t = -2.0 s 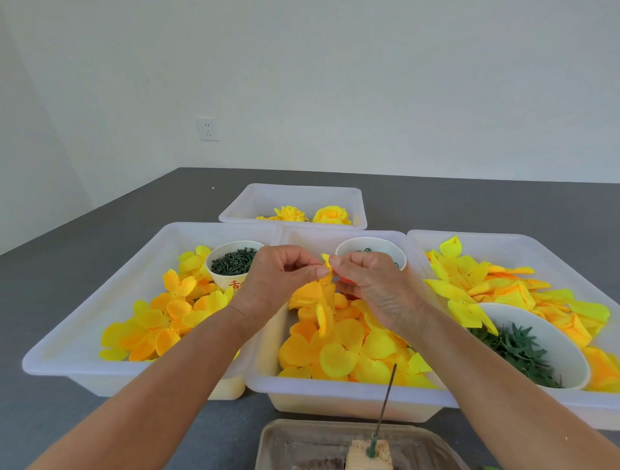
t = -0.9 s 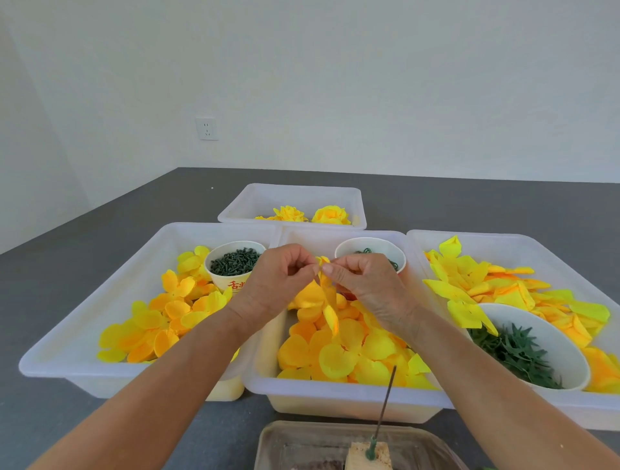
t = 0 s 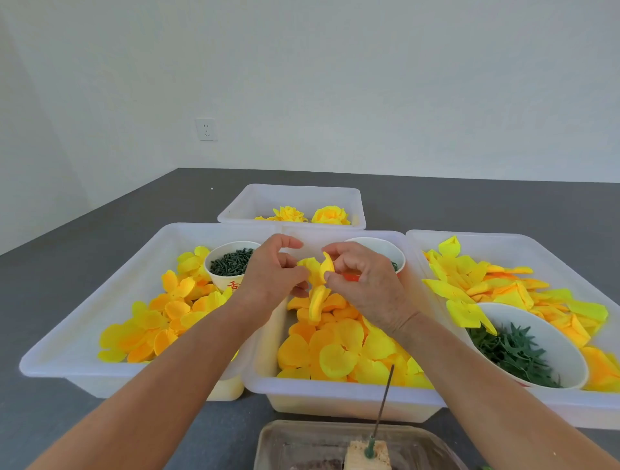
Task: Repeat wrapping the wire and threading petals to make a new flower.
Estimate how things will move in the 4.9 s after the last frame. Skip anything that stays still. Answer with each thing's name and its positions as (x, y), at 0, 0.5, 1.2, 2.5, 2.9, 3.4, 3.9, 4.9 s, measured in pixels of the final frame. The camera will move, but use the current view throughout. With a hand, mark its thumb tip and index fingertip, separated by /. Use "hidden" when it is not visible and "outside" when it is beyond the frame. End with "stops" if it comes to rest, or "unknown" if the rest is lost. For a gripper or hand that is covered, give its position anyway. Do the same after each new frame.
orange-yellow rounded petal layer: (316, 283) (325, 269) (332, 273) (323, 281) (318, 269) (308, 257) (315, 283) hidden
lemon-yellow rounded petal layer: (322, 276) (329, 265) (337, 270) (338, 270) (354, 258) (355, 262) (360, 305) (391, 329)
left hand: (304, 274)/(303, 248) (315, 266)/(313, 264) (321, 273)/(317, 263) (313, 252)/(320, 269) (297, 261)/(291, 267) (292, 257)/(281, 263) (293, 268)/(306, 249) (398, 255)/(398, 258)
right hand: (327, 277)/(335, 281) (335, 254)/(336, 268) (328, 259)/(341, 273) (323, 264)/(346, 275) (353, 249)/(362, 258) (354, 244)/(363, 241) (345, 283)/(341, 274) (474, 272)/(468, 265)

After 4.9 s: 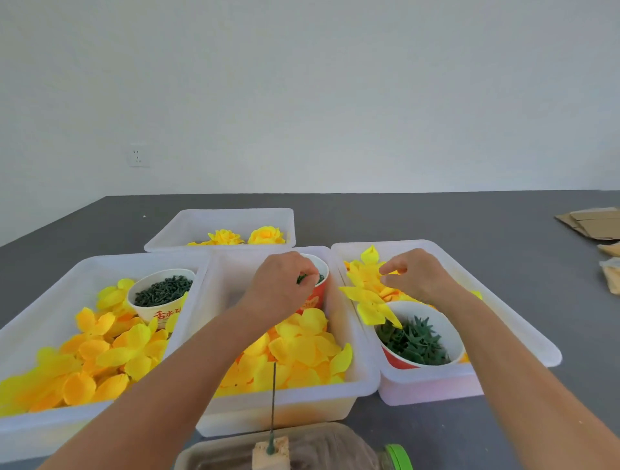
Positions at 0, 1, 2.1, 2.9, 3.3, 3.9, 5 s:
orange-yellow pointed petal layer: hidden (400, 282) (407, 257) (401, 246) (392, 252) (317, 263) (330, 275)
lemon-yellow pointed petal layer: hidden (400, 278) (402, 251) (404, 246) (395, 251) (320, 263) (334, 277)
left hand: (312, 268)/(315, 270) (321, 280)/(321, 286) (319, 283)/(321, 288) (319, 282)/(320, 288) (318, 282)/(321, 288) (310, 256)/(319, 268) (312, 260)/(323, 274)
right hand: (382, 276)/(379, 270) (394, 266)/(385, 256) (413, 250)/(416, 256) (408, 246)/(413, 256) (398, 250)/(400, 249) (339, 276)/(330, 264) (344, 271)/(340, 264)

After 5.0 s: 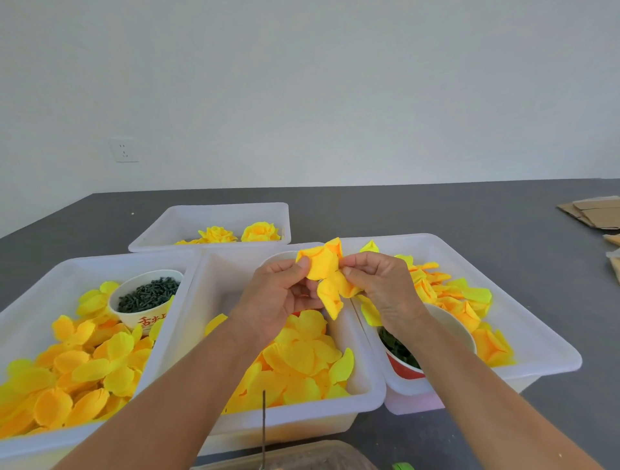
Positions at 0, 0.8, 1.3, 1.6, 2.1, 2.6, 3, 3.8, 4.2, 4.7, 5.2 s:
orange-yellow pointed petal layer: (328, 275) (328, 285) (320, 286) (328, 278) (320, 277) (320, 258) (328, 259) (325, 280) (319, 279) (308, 276) (301, 278)
lemon-yellow pointed petal layer: (332, 277) (333, 286) (325, 287) (332, 281) (332, 276) (357, 263) (354, 257) (342, 270) (348, 265) (344, 269) (346, 270)
left hand: (308, 260)/(320, 274) (311, 261)/(326, 277) (311, 265)/(323, 279) (314, 267)/(327, 279) (307, 273)/(313, 275) (305, 263)/(303, 267) (319, 275)/(317, 273) (324, 283)/(324, 264) (312, 264)/(306, 277) (296, 255)/(300, 271) (289, 262)/(286, 271)
right hand: (343, 270)/(339, 262) (328, 273)/(334, 274) (314, 279)/(326, 269) (328, 271)/(327, 272) (344, 260)/(345, 270) (369, 250)/(364, 260) (339, 266)/(346, 257) (338, 270)/(336, 261) (348, 257)/(348, 256) (337, 263)/(336, 261) (335, 267)/(342, 279)

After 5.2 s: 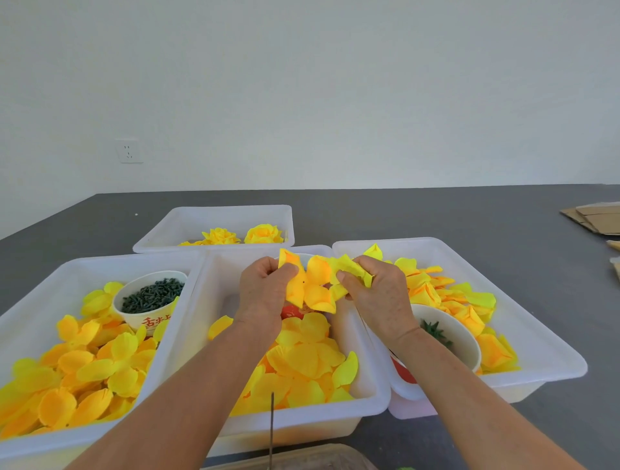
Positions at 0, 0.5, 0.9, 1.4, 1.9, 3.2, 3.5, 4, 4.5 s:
orange-yellow pointed petal layer: (306, 281) (287, 272) (338, 272) (378, 279) (381, 303) stops
lemon-yellow pointed petal layer: (350, 273) (383, 265) (400, 259) (412, 253) (397, 272) stops
small green plastic stem piece: hidden hidden hidden hidden hidden hidden hidden (153, 285) (163, 271)
left hand: (294, 264)/(290, 273) (273, 260)/(268, 269) (320, 257)/(327, 260) (353, 263)/(353, 256) (355, 281)/(358, 264) (156, 300)/(153, 300) (149, 297)/(155, 295) (147, 290)/(145, 293) (159, 277)/(161, 270)
right hand: (339, 270)/(346, 282) (381, 249)/(379, 254) (410, 251)/(405, 252) (436, 258)/(430, 240) (376, 282)/(377, 264) (270, 286)/(269, 298) (276, 288)/(266, 289) (277, 287)/(273, 295) (278, 287)/(274, 297)

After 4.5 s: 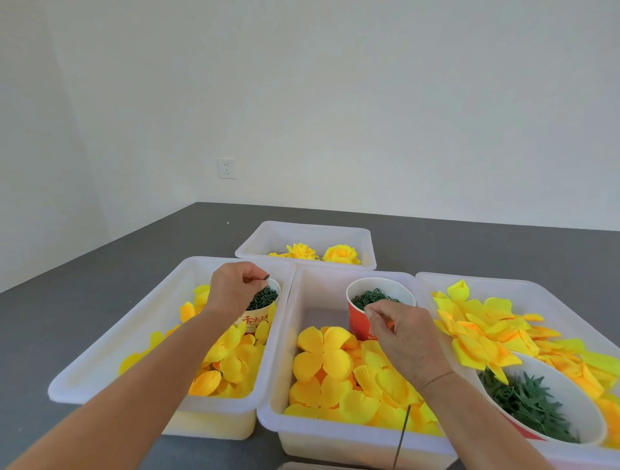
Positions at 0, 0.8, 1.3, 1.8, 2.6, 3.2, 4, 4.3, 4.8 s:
small green plastic stem piece: (266, 277) (366, 308) (390, 324) (412, 342) (441, 374) (423, 389) (413, 396) (412, 408) (409, 414)
left hand: (263, 282)/(264, 276) (365, 309)/(368, 305) (386, 333)/(393, 329) (403, 336)/(411, 341) (438, 442)/(418, 416) (414, 420)/(417, 431) (450, 451)/(422, 433) (415, 427)/(408, 434) (410, 441)/(411, 434)
right hand: (370, 308)/(365, 318) (367, 306)/(358, 308) (383, 322)/(380, 331) (409, 341)/(394, 344) (434, 395)/(422, 386) (428, 417)/(401, 391) (421, 427)/(393, 401) (416, 445)/(396, 407) (407, 442)/(390, 416)

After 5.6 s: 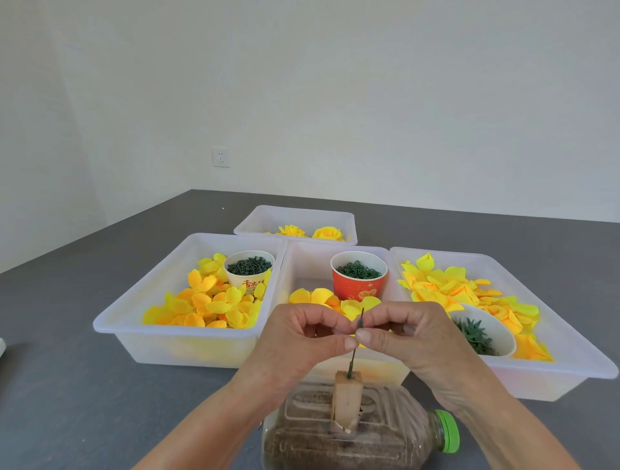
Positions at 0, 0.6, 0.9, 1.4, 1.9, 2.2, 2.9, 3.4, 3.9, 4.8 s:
small green plastic stem piece: (356, 334) (353, 348) (351, 354) (351, 360) (351, 360) (351, 360) (353, 362) (351, 360) (354, 360) (353, 356)
left hand: (359, 345)/(357, 334) (353, 358)/(352, 346) (350, 358)/(351, 348) (349, 363)/(351, 351) (350, 362)/(349, 353) (352, 359)/(349, 356) (352, 371)/(350, 363) (350, 354)/(349, 359) (361, 362)/(359, 363) (358, 351)/(362, 357)
right hand: (351, 338)/(352, 332) (349, 354)/(346, 347) (345, 358)/(344, 352) (347, 366)/(344, 359) (347, 367)/(346, 363) (346, 366)/(347, 360) (351, 367)/(349, 356) (345, 365)/(348, 368) (354, 364)/(352, 361) (348, 363)/(345, 359)

